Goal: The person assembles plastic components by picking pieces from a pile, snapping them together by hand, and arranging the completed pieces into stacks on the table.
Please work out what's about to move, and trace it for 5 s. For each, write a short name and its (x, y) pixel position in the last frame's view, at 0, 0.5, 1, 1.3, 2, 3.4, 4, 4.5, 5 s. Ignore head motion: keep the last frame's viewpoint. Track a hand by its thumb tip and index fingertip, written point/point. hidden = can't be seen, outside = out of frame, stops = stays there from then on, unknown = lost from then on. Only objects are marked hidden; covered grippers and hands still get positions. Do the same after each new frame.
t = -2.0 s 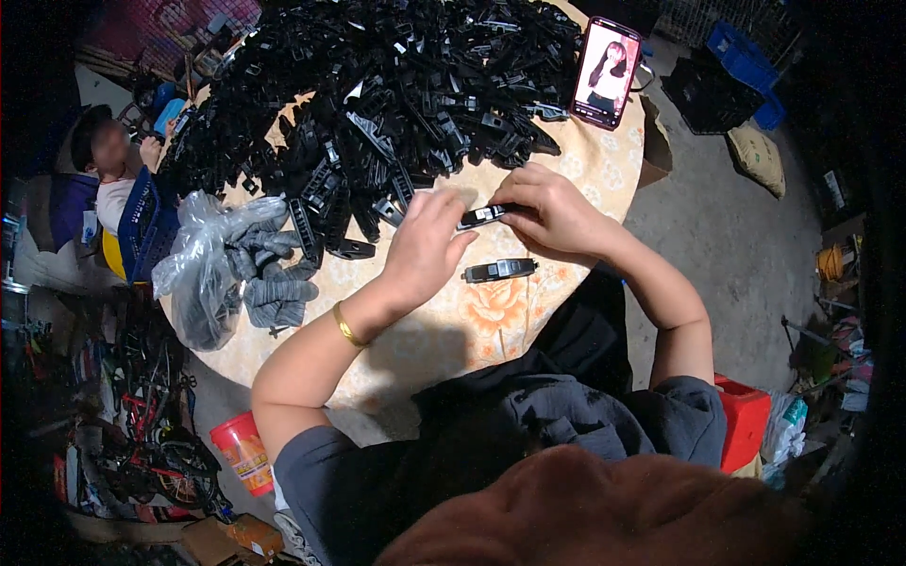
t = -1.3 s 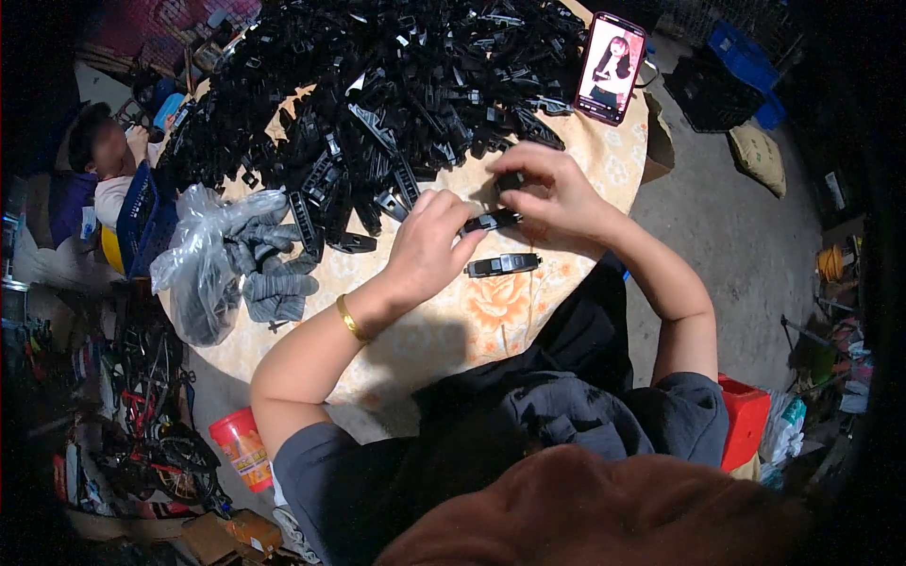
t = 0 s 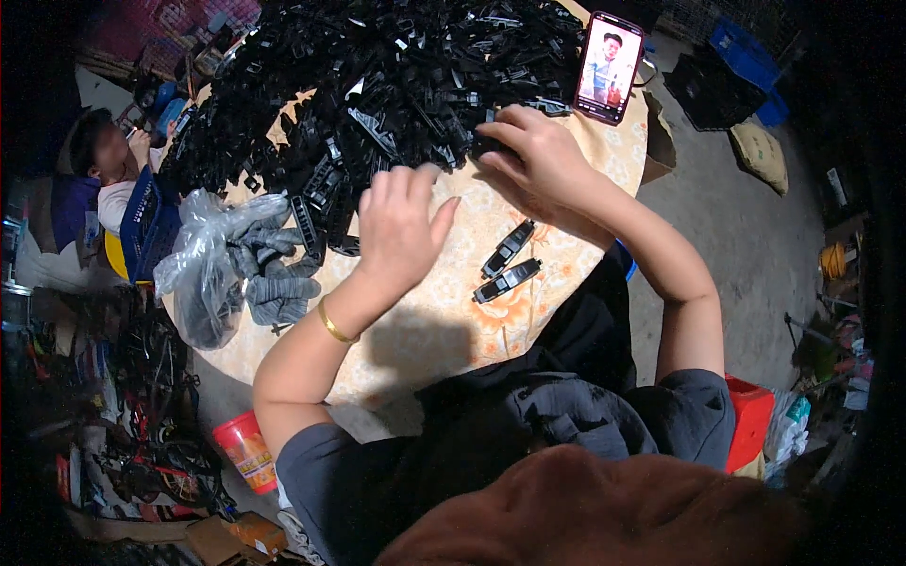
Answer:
black plastic buckle: hidden hidden (469, 195) (471, 203) (488, 231) (494, 266) stops
small black plastic cap: (488, 144) (488, 177) (509, 214) (512, 220) (518, 212) hidden hidden hidden hidden
small black plastic cap: hidden hidden (484, 175) (484, 175) (484, 175) (495, 188) (534, 218) (531, 218) hidden
small black plastic cap: hidden hidden hidden hidden hidden hidden (431, 180) (441, 203) (441, 203)
left hand: (454, 202)/(435, 173) (413, 199)/(411, 164) (449, 214)/(455, 200) (461, 222)/(454, 204) (478, 244)/(477, 225) (395, 168)/(387, 134) (433, 189)/(427, 164) (417, 193)/(390, 154) (395, 213)/(382, 163)
right hand: (483, 160)/(492, 138) (485, 182)/(496, 170) (523, 249)/(503, 192) (530, 232)/(502, 214) (530, 224)/(525, 202) (495, 200)/(501, 186) (537, 230)/(530, 208) (537, 233)/(533, 212) unknown

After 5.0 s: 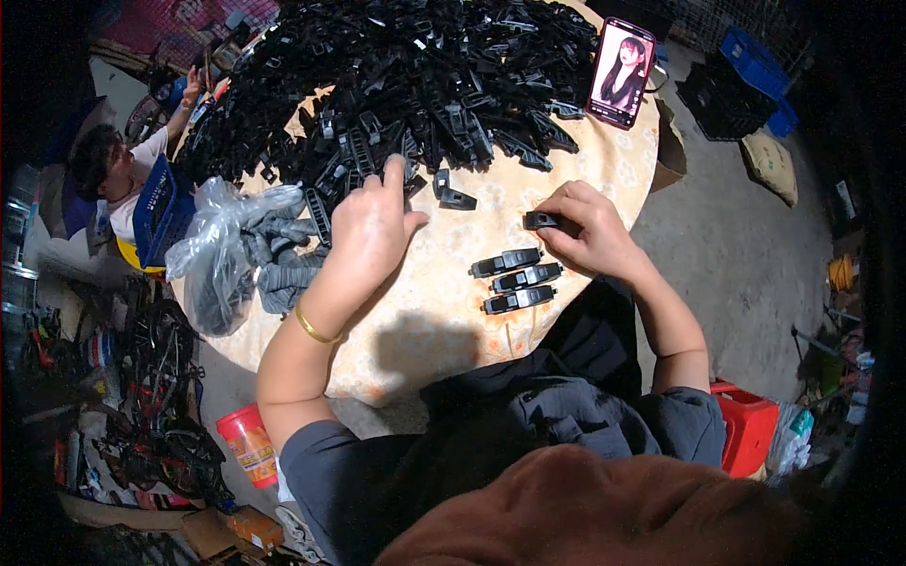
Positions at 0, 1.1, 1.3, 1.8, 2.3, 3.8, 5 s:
black plastic buckle: (518, 300) (518, 300) (532, 337) hidden hidden hidden hidden
black plastic buckle: (527, 277) (527, 277) (533, 316) hidden hidden hidden hidden
black plastic buckle: (505, 263) (505, 263) (492, 301) stops
black plastic buckle: hidden (474, 229) (475, 253) (495, 242) (502, 262) (509, 298) (509, 298)
black plastic buckle: hidden hidden hidden hidden hidden (459, 238) (497, 280)
small black plastic cap: hidden (520, 236) (519, 276) (527, 236) (510, 259) hidden hidden
small black plastic cap: (457, 201) (457, 201) (457, 201) (457, 201) (457, 201) (532, 222) hidden
left hand: (407, 209)/(396, 160) (479, 249)/(477, 219) (469, 242)/(483, 218) (482, 258)/(475, 243) (491, 266)/(481, 250) (454, 228)/(485, 212) (438, 190)/(416, 165)

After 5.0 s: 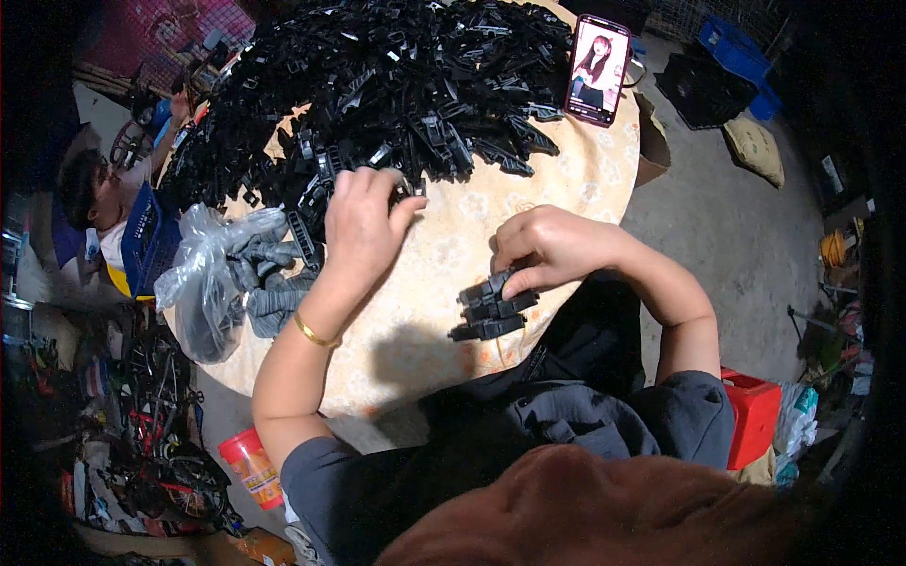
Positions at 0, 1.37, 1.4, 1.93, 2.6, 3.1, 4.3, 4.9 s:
black plastic buckle: hidden (450, 229) (448, 228) (462, 247) (471, 233) (478, 238) (493, 267) (493, 267)
black plastic buckle: hidden hidden hidden hidden hidden hidden (378, 190) (476, 234)
small black plastic cap: hidden (507, 211) (508, 211) (507, 212) (502, 219) (487, 235) hidden hidden
left hand: (421, 203)/(397, 179) (459, 237)/(453, 210) (461, 239)/(454, 209) (443, 243)/(449, 220) (468, 250)/(455, 234) (474, 251)/(458, 239) (398, 178)/(395, 166) (465, 247)/(464, 222)
right hand: (513, 295)/(506, 275) (514, 224)/(519, 204) (513, 222)/(516, 201) (511, 225)/(505, 205) (514, 234)/(503, 210) (499, 250)/(491, 228) (497, 202)/(494, 196) (520, 215)/(518, 196)

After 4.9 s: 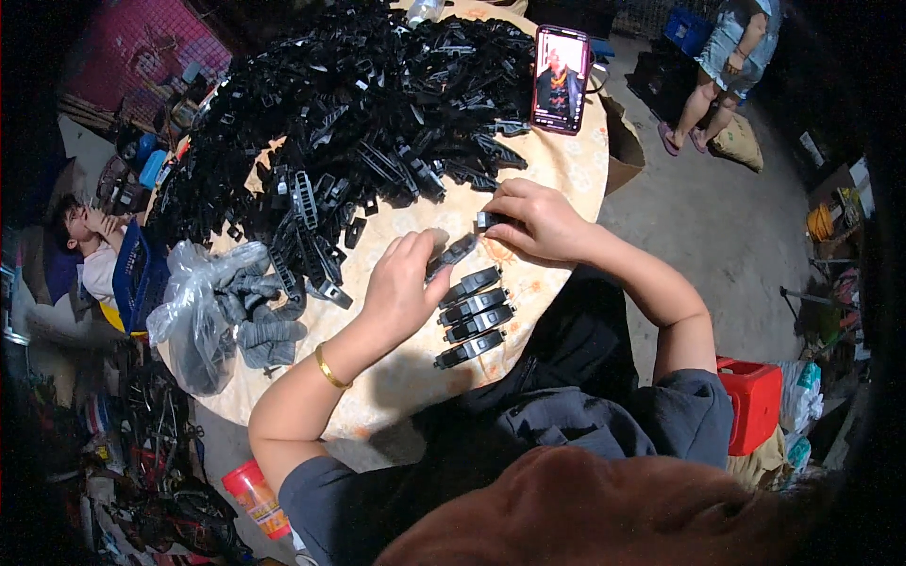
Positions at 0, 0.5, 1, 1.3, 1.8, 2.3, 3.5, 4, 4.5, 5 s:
black plastic buckle: (453, 253) (443, 247) (441, 249) (440, 253) (453, 249) (431, 264) (432, 249) (437, 248) (456, 270) (456, 270)
small black plastic cap: (490, 221) (676, 203) hidden hidden hidden hidden hidden hidden hidden hidden
left hand: (443, 267)/(441, 243) (454, 267)/(450, 246) (451, 264)/(446, 243) (450, 264)/(444, 246) (461, 260)/(454, 241) (408, 254)/(421, 233) (432, 258)/(419, 244) (444, 260)/(428, 251) (385, 193)/(395, 157) (373, 173)/(377, 144)
right hand: (496, 231)/(492, 212) (737, 213)/(612, 216) (850, 387)/(719, 510) unknown

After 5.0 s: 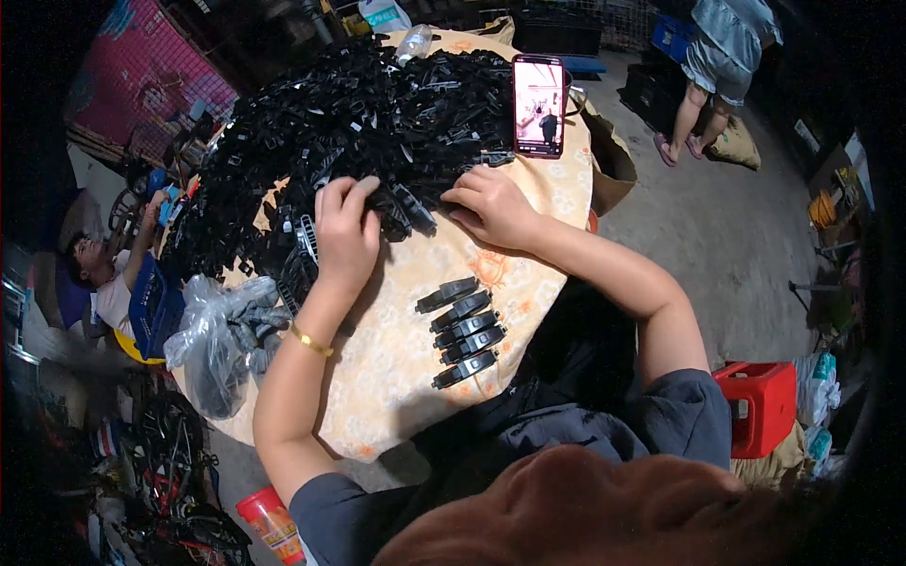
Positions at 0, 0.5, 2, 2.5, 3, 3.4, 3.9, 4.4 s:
black plastic buckle: hidden (425, 270) (437, 266) (435, 265) (434, 263) (434, 266) (448, 285) (456, 293)
small black plastic cap: hidden hidden (477, 241) (458, 254) (448, 257) (464, 253) (459, 280) hidden
left hand: (369, 211)/(370, 184) (428, 281)/(417, 266) (436, 277)/(427, 263) (438, 276)/(431, 258) (435, 277)/(429, 259) (434, 277)/(423, 265) (450, 300)/(437, 283) (334, 242)/(302, 209)
right hand: (455, 214)/(449, 199) (456, 216)/(443, 201) (487, 244)/(474, 228) (463, 256)/(453, 242) (458, 267)/(452, 250) (483, 258)/(473, 241) (469, 286)/(469, 275) (435, 206)/(435, 186)

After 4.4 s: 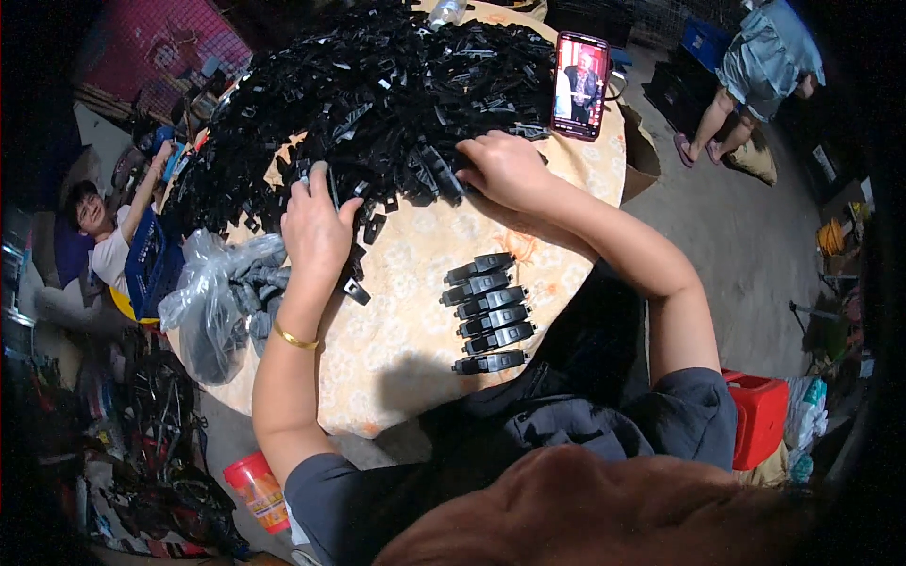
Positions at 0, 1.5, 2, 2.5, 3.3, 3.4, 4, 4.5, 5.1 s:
black plastic buckle: hidden (476, 230) (475, 235) (477, 236) (483, 269) stops
small black plastic cap: hidden (507, 210) (495, 221) (484, 233) hidden hidden hidden hidden hidden
small black plastic cap: hidden hidden hidden hidden hidden (452, 230) (493, 216) (494, 213) (483, 231)
left hand: (351, 202)/(320, 165) (456, 251)/(454, 236) (462, 247)/(458, 232) (466, 248)/(460, 240) (381, 189)/(372, 164) (405, 202)/(398, 177) (446, 249)/(443, 229) (455, 252)/(449, 236) (458, 252)/(447, 240)
right hand: (462, 174)/(464, 154) (506, 224)/(504, 206) (504, 229)/(499, 207) (493, 246)/(487, 226) (442, 236)/(434, 223) (458, 235)/(450, 224) (490, 229)/(490, 207) (493, 224)/(488, 204) (495, 240)/(488, 217)

